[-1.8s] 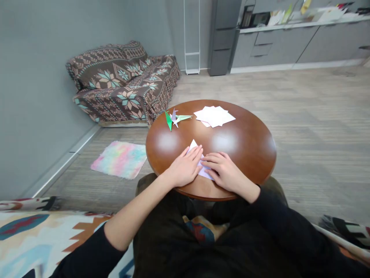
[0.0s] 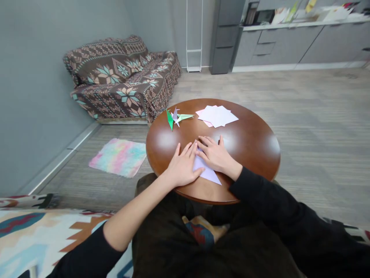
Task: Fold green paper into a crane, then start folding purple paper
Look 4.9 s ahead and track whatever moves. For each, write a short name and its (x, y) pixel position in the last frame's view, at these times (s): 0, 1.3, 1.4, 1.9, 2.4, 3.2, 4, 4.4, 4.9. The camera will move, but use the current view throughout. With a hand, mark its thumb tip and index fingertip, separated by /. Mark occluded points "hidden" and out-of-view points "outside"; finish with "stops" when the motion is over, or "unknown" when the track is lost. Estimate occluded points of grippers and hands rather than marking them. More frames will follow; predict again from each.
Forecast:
purple origami paper: (203, 168) (203, 167) (203, 167) (202, 168) (201, 163) (193, 160) (198, 144) (200, 150) (206, 154)
right hand: (196, 152)/(195, 143) (195, 150)/(196, 141) (196, 147)/(196, 139) (194, 152)/(195, 142) (202, 169)/(203, 160) (202, 172)/(204, 165) (212, 160)/(209, 161) (209, 168)/(209, 166) (223, 158)/(221, 155)

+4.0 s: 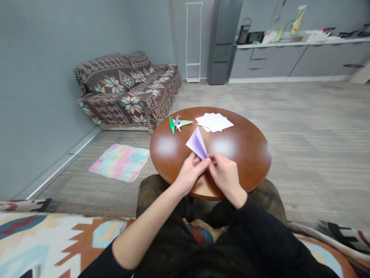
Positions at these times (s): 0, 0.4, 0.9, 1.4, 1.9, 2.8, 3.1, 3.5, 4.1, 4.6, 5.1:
purple origami paper: (198, 144) (200, 150) (205, 153) (207, 157) (211, 157) (207, 166) (212, 169) (217, 158) (212, 158) stops
left hand: (211, 160)/(207, 151) (201, 157)/(199, 152) (203, 154)/(200, 149) (202, 154)/(205, 149) (203, 158)/(209, 155) (210, 158)/(215, 156) (216, 168)/(214, 159) (210, 156)/(210, 150) (210, 155)/(207, 153) (210, 154)/(209, 154) (207, 153)/(208, 154)
right hand: (210, 159)/(208, 160) (207, 166)/(207, 164) (220, 157)/(218, 154) (219, 164)/(216, 164) (220, 161)/(217, 158) (223, 173)/(207, 160) (221, 169)/(215, 156) (218, 163)/(219, 162) (212, 165)/(210, 160) stops

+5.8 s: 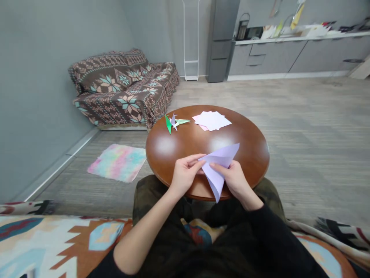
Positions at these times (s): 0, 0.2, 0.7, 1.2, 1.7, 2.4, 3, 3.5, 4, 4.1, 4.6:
purple origami paper: (218, 165) (219, 165) (218, 166) (219, 167) (218, 167) (218, 167) (219, 172) (218, 183) (212, 189) stops
left hand: (208, 161)/(207, 156) (205, 161)/(205, 156) (206, 163)/(202, 160) (209, 163)/(205, 162) (209, 163)/(205, 162) (209, 162)/(205, 162) (212, 171)/(206, 169) (220, 170)/(217, 172) (217, 164)/(214, 169) stops
right hand: (210, 166)/(210, 162) (211, 165)/(212, 163) (211, 167)/(211, 166) (211, 168)/(212, 166) (211, 168)/(212, 166) (211, 168)/(212, 166) (213, 167)/(214, 168) (208, 179)/(209, 179) (204, 186)/(205, 186) stops

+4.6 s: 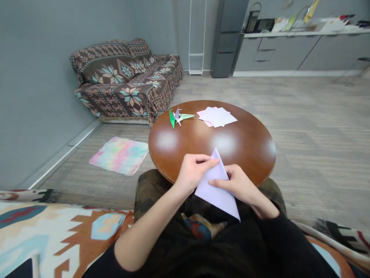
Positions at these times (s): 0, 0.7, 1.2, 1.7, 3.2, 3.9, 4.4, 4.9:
purple origami paper: (217, 186) (216, 188) (215, 192) (215, 194) (214, 194) (214, 198) (220, 197) (221, 198)
left hand: (223, 161)/(219, 165) (220, 158)/(217, 161) (210, 150)/(212, 153) (213, 158)/(213, 158) (214, 160)/(211, 163) (213, 158)/(209, 163) (214, 157)/(210, 161) (214, 156)/(211, 160)
right hand: (209, 182)/(210, 184) (209, 186)/(212, 188) (208, 190)/(211, 191) (207, 192)/(209, 193) (207, 167)/(210, 172) (207, 170)/(211, 172) (208, 169)/(214, 171) (207, 168)/(215, 172)

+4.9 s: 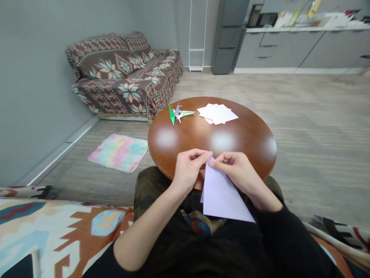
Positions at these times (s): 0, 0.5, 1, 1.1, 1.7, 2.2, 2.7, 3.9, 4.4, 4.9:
purple origami paper: (221, 195) (222, 198) (221, 186) (219, 181) (218, 172) (218, 172) (218, 175) (207, 171) (206, 169) (216, 160)
left hand: (215, 154)/(212, 157) (215, 158)/(212, 160) (210, 146)/(207, 151) (211, 147)/(210, 152) (218, 160)/(214, 147) (217, 161)/(216, 151) (218, 163)/(217, 158) (201, 139)/(195, 143) (206, 156)/(212, 144) (215, 169)/(214, 171)
right hand: (208, 166)/(215, 169) (207, 168)/(215, 171) (206, 154)/(208, 157) (208, 150)/(209, 153) (219, 142)/(219, 145) (219, 144)/(217, 147) (218, 145)/(218, 147) (208, 162)/(210, 167) (218, 164)/(219, 169) (217, 130)/(220, 117)

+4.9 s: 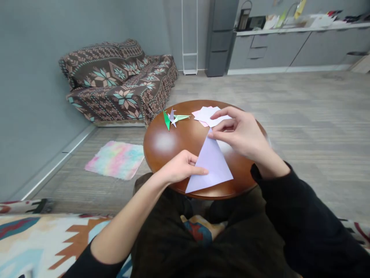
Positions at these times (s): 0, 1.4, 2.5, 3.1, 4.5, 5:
purple origami paper: (210, 164) (205, 163) (206, 157) (206, 161) (209, 162) (211, 162)
left hand: (210, 174)/(210, 175) (205, 157)/(204, 158) (211, 159)/(208, 156) (197, 145)/(193, 145) (187, 139)/(184, 143) (161, 130)/(160, 132)
right hand: (209, 134)/(212, 121) (216, 156)/(219, 162) (216, 159)/(219, 163) (206, 177)/(205, 176) (209, 178)/(207, 175) (210, 178)/(209, 176)

